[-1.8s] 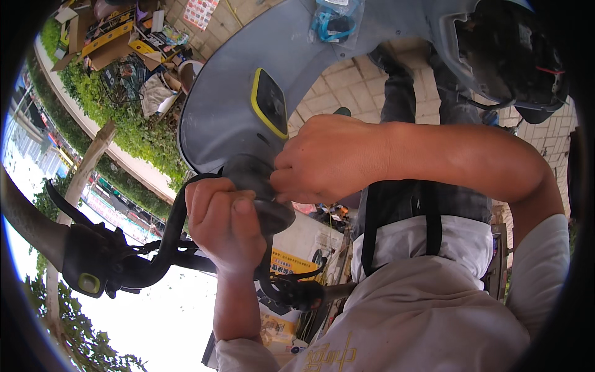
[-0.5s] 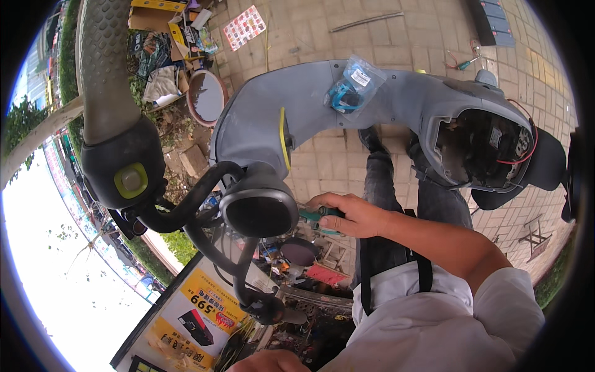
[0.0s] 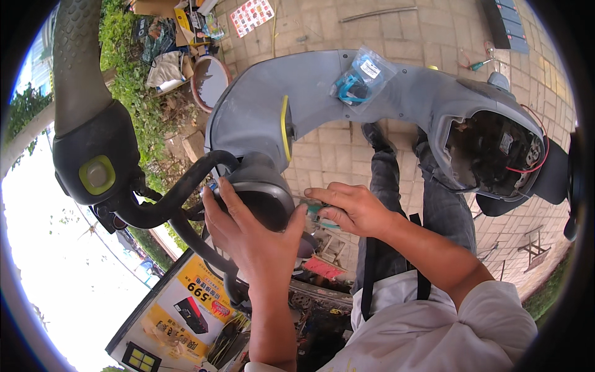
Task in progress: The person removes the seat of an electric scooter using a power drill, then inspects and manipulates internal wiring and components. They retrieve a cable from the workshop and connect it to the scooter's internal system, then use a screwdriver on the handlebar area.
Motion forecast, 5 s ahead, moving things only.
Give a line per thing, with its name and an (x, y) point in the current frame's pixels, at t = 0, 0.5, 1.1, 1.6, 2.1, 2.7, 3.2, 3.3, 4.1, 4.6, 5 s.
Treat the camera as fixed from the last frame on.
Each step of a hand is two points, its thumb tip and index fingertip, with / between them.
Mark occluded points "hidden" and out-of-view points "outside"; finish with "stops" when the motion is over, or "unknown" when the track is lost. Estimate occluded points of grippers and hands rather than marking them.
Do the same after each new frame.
green-handled screwdriver: (314, 205) (261, 215) (312, 203) (309, 206) (310, 207) (312, 211) (308, 191) (307, 186) (310, 183) (306, 180) (304, 182)
black display bezel ring: (260, 190) (258, 200) (252, 211) (251, 213) (253, 212) (258, 211) (258, 208) (259, 208) (266, 198) stops
scooter handlebar with display: (191, 226) (187, 215) (186, 208) (190, 205) (185, 205) (186, 208) (184, 208) (183, 209) (189, 224) (184, 230) (184, 231)
left hand: (291, 212)/(223, 179) (290, 211)/(226, 184) (286, 216)/(221, 185) (284, 214)/(221, 184) (288, 215)/(228, 185) (288, 217)/(231, 188) (294, 216)/(223, 188) (295, 215)/(223, 187) (293, 214)/(226, 187) (267, 216)/(229, 187) (267, 216)/(231, 188)
right hand: (322, 216)/(311, 194) (300, 224)/(284, 187) (330, 214)/(317, 197) (327, 218)/(310, 200) (325, 220)/(310, 202) (323, 224)/(309, 201) (323, 200)/(320, 192) (322, 192)/(321, 186) (323, 187)/(312, 185) (318, 189)/(312, 183) (310, 190)/(309, 188)

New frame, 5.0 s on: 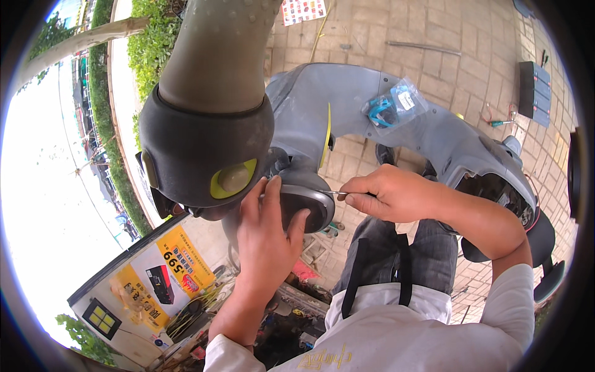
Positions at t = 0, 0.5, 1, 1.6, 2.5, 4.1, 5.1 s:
green-handled screwdriver: (346, 193) (343, 186) (359, 159) (343, 178) (416, 221) (395, 255) (350, 274)
black display bezel ring: (305, 193) (293, 191) (293, 191) (327, 184) (404, 207) (420, 121) (420, 121)
scooter handlebar with display: (234, 217) (240, 217) (244, 218) (260, 176) stops
left hand: (302, 214)/(278, 181) (251, 221)/(218, 188) (255, 219)/(228, 195) (293, 198)/(302, 174) (294, 271)/(279, 250) (272, 277)/(223, 237) (301, 283)/(306, 274)
right hand: (352, 202)/(347, 199) (353, 198)/(349, 191) (351, 177)/(354, 160) (327, 196)/(336, 181) (397, 226)/(403, 224) (390, 263)/(397, 247) (354, 279)/(354, 272)

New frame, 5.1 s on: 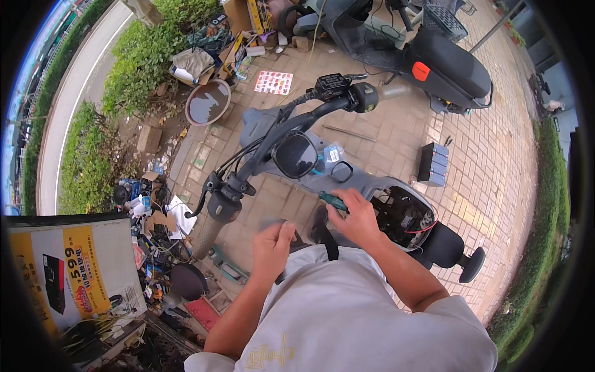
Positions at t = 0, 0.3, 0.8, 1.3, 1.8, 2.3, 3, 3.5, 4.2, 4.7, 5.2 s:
green-handled screwdriver: (332, 200) (327, 196) (325, 193) (319, 190) (315, 186) (324, 198) (339, 193) (334, 183) (335, 176) hidden hidden
left hand: (286, 226)/(286, 224) (307, 187)/(311, 181) (309, 186)/(312, 180) (307, 184)/(311, 180) (309, 183)/(313, 179) (310, 185)/(312, 181) (245, 285)/(241, 279) (233, 298)/(231, 294) (271, 313)/(272, 309) (315, 351)/(317, 347) (317, 330)/(322, 325)
right hand: (333, 207)/(337, 193) (332, 207)/(331, 192) (329, 204)/(329, 188) (318, 198)/(321, 184) (325, 202)/(321, 190) (330, 209)/(325, 192) (331, 199)/(332, 203) (326, 185)/(328, 189) (338, 230)/(340, 230) (307, 226)/(313, 231) (218, 267)/(222, 261)

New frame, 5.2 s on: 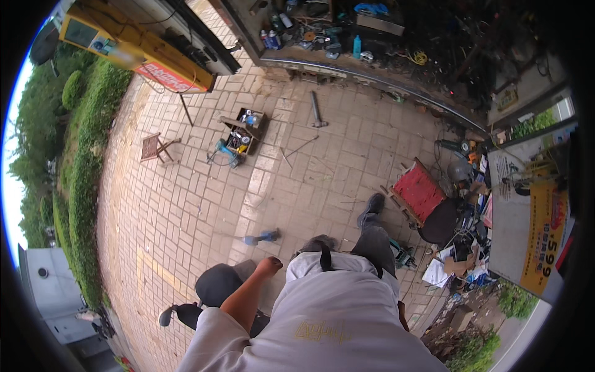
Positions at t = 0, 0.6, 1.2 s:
left hand: (282, 264)/(279, 263) (332, 259)/(331, 261) (314, 99)/(315, 100)
right hand: (393, 296)/(389, 300) (444, 147)/(446, 152) (511, 42)/(512, 47)

